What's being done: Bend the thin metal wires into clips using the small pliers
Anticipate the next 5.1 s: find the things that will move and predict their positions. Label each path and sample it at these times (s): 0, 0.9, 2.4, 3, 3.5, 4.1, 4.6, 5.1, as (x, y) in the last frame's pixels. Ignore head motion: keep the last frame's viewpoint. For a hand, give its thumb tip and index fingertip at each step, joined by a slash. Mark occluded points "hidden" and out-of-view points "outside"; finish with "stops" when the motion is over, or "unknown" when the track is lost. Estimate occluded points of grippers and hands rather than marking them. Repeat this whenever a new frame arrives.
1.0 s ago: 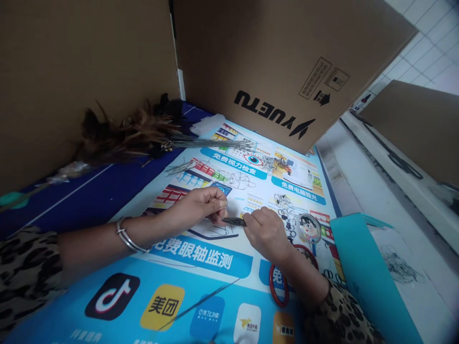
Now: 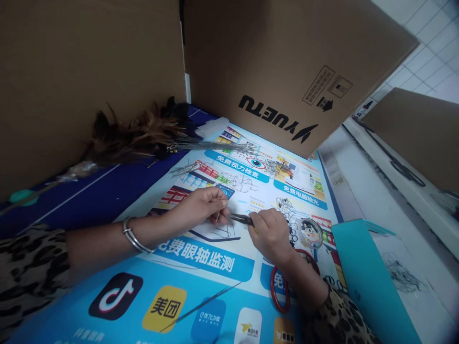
small yellow-handled pliers: (249, 221) (239, 224) (243, 230) (240, 227) (249, 215) (247, 217) stops
left hand: (232, 201)/(226, 206) (234, 204)/(228, 207) (230, 211)/(230, 215) (230, 211)/(230, 212) (222, 201)/(219, 202) (222, 208)/(224, 209) (223, 212)/(226, 208) (232, 230)/(230, 224)
right hand: (250, 222)/(250, 216) (246, 224)/(241, 217) (237, 233)/(242, 238) (236, 231)/(239, 229) (241, 218)/(247, 223) (239, 220)/(245, 224) stops

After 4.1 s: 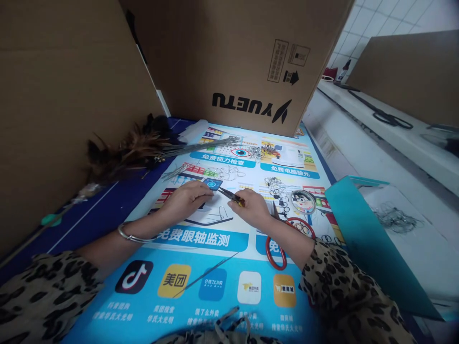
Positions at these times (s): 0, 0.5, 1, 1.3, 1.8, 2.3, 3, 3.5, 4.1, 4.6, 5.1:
small yellow-handled pliers: (237, 199) (237, 199) (237, 200) (237, 198) (237, 201) (241, 200) (232, 205) (232, 205) (231, 206) (231, 206) (236, 211)
thin metal wire clip: hidden hidden hidden (224, 208) (218, 200) (213, 193) (212, 202) (212, 204) (211, 206) stops
left hand: (211, 195)/(215, 197) (212, 198)/(216, 195) (225, 213)/(223, 209) (226, 211)/(222, 209) (214, 199)/(217, 201) (209, 183)/(210, 191) (214, 191)/(211, 199) (214, 193)/(211, 202) (214, 194)/(211, 201) (213, 194)/(210, 200) (214, 199)/(212, 203)
right hand: (229, 203)/(236, 205) (230, 203)/(235, 205) (229, 203)/(236, 206) (229, 204)/(235, 205) (230, 205)/(236, 206) (239, 201)/(239, 199) (237, 203)/(234, 198) (236, 204)/(233, 200) (237, 203)/(232, 200) (236, 203)/(233, 201) (233, 215)/(237, 217)

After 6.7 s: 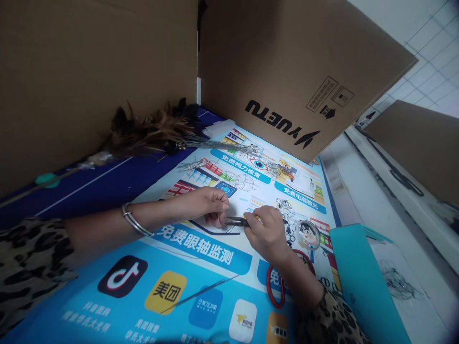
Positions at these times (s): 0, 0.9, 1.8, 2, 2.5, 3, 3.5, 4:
small yellow-handled pliers: (245, 222) (239, 225) (238, 230) (240, 232) (240, 228) (249, 217) stops
thin metal wire clip: (226, 216) (223, 221) (224, 221) (226, 225) (226, 205) (222, 204) hidden hidden
left hand: (233, 206)/(225, 212) (236, 210)/(226, 216) (226, 215)/(226, 220) (220, 222)/(223, 223) (222, 206)/(222, 205) (223, 195)/(227, 197) (231, 224)/(230, 224) (229, 221)/(228, 224)
right hand: (248, 222)/(244, 216) (245, 224)/(241, 219) (241, 233)/(242, 235) (240, 236)/(243, 240) (238, 228)/(240, 229) (243, 218)/(244, 216) stops

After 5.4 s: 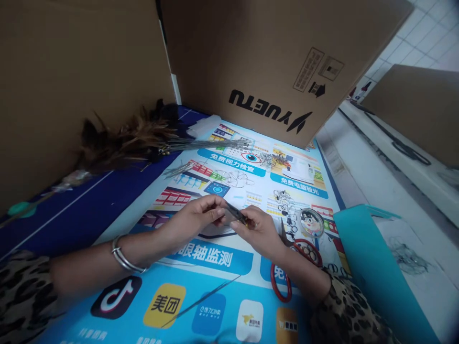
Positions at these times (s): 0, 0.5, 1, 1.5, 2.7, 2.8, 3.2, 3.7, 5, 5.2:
thin metal wire clip: (224, 214) (227, 232) (218, 213) (216, 208) (225, 210) (226, 209) (226, 212) (223, 209) (218, 221) (217, 222)
left hand: (230, 209)/(227, 211) (231, 226)/(230, 226) (223, 206)/(227, 205) (222, 203)/(226, 200) (223, 211)/(226, 206) (223, 213)/(227, 208) (222, 214)/(225, 212) (223, 205)/(219, 210) (223, 211)/(217, 219) (223, 212)/(216, 219)
right hand: (232, 223)/(234, 224) (233, 223)/(238, 227) (248, 215)/(246, 214) (248, 216)/(246, 213) (247, 216)/(247, 215) (247, 216)/(247, 215) (246, 216)/(247, 215) (247, 215)/(248, 215) (245, 220)/(240, 217) (245, 221)/(240, 218)

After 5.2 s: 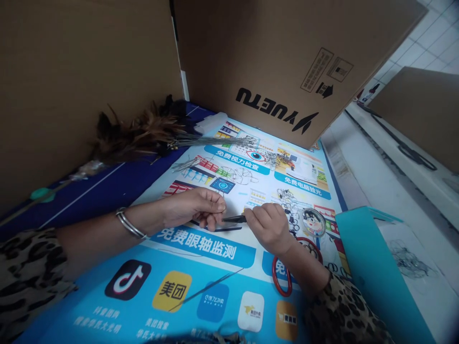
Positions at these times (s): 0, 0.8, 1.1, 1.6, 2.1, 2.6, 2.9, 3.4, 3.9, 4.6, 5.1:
thin metal wire clip: (222, 216) (221, 217) (220, 216) (219, 220) (218, 224) (223, 209) (217, 209) (218, 214) stops
left hand: (228, 206)/(222, 214) (230, 207)/(220, 216) (229, 206)/(221, 214) (222, 213)/(219, 217) (220, 216)/(220, 223) (225, 201)/(222, 207) (225, 201)/(220, 206) (228, 203)/(218, 211) (229, 209)/(219, 213) (228, 209)/(219, 213) (224, 204)/(222, 210)
right hand: (249, 217)/(244, 213) (247, 217)/(244, 215) (246, 216)/(244, 216) (236, 227)/(239, 229) (235, 234)/(244, 237) (238, 223)/(241, 226) (243, 216)/(242, 212) (243, 215)/(239, 211) (242, 216)/(238, 214) (242, 215)/(239, 214) (243, 217)/(242, 215)

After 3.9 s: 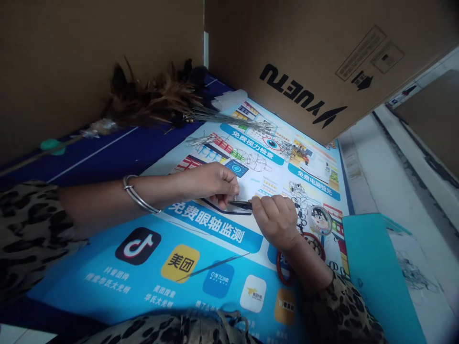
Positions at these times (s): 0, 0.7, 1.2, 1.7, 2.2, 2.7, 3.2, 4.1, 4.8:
small yellow-handled pliers: (250, 204) (249, 205) (249, 204) (251, 209) (252, 211) (259, 199) (263, 196) (263, 196) (261, 200)
thin metal wire clip: (232, 199) (234, 198) (233, 196) (235, 198) (244, 205) (235, 179) hidden hidden hidden
left hand: (245, 194)/(233, 196) (244, 194)/(233, 197) (239, 188)/(236, 194) (239, 192)/(236, 196) (234, 199)/(235, 207) (235, 172)/(231, 177) (239, 189)/(244, 184) (240, 194)/(236, 195) (252, 202)/(249, 203)
right hand: (255, 203)/(252, 200) (256, 203)/(253, 201) (256, 205)/(255, 202) (250, 211)/(251, 210) (250, 215)/(251, 219) (254, 201)/(255, 200) (255, 197)/(258, 200) (256, 198)/(258, 200) (251, 203)/(255, 209)

